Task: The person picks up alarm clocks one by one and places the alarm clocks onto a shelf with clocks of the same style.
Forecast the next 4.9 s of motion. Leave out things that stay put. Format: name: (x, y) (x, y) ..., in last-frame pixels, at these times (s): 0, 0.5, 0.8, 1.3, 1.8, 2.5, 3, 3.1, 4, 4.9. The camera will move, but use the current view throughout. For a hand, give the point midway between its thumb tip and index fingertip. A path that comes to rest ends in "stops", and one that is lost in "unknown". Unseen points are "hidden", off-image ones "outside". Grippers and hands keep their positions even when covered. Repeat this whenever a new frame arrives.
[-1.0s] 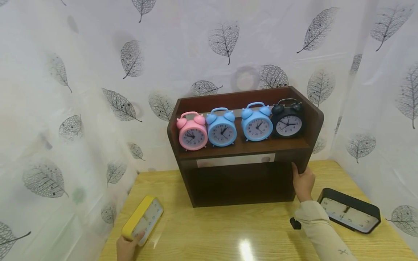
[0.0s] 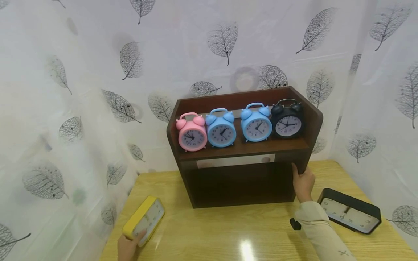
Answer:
yellow rectangular alarm clock: (145, 220) (149, 222) (153, 220) (182, 216) (211, 202) (236, 190) (249, 181) (251, 179) (260, 173) (266, 175)
left hand: (140, 231) (143, 232) (149, 228) (176, 223) (203, 206) (228, 192) (240, 183) (241, 181) (253, 175) (259, 177)

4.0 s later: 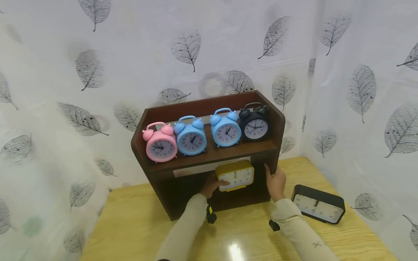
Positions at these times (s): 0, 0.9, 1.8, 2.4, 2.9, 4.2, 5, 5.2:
yellow rectangular alarm clock: (235, 176) (241, 177) stops
left hand: (229, 179) (236, 180) (237, 180) (238, 182) (237, 182) (207, 179) (150, 175) (153, 171)

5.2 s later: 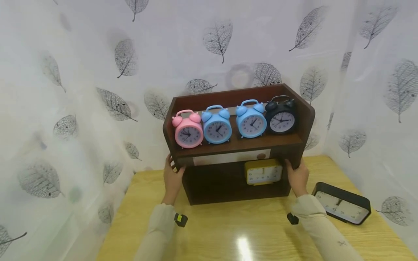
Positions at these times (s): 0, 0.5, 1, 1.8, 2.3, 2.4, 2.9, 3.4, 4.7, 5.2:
left hand: (178, 158) (183, 164) stops
right hand: (291, 158) (299, 160) (333, 171) (350, 193) (349, 197) (351, 195) (355, 201) (355, 206) unknown

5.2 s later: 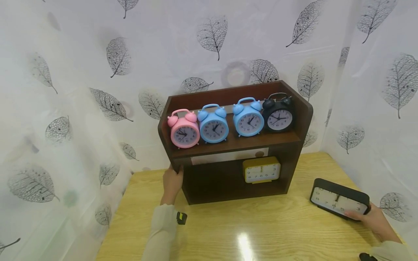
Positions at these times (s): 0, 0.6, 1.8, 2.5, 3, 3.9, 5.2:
black rectangular alarm clock: (340, 200) (339, 201) (338, 200) (337, 199) (337, 199) (336, 198) (346, 191)

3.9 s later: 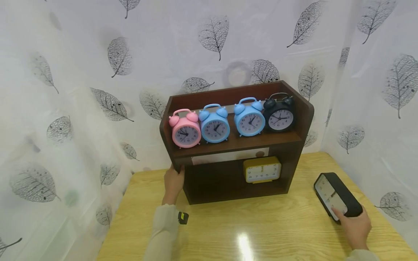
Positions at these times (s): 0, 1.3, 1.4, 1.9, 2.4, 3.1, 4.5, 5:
black rectangular alarm clock: (336, 198) (347, 191) (348, 189) (355, 177) (339, 170) (297, 168) (223, 175) (215, 174)
right hand: (347, 206) (358, 196) (359, 191) (365, 180) (350, 172) (308, 170) (237, 169) (227, 169)

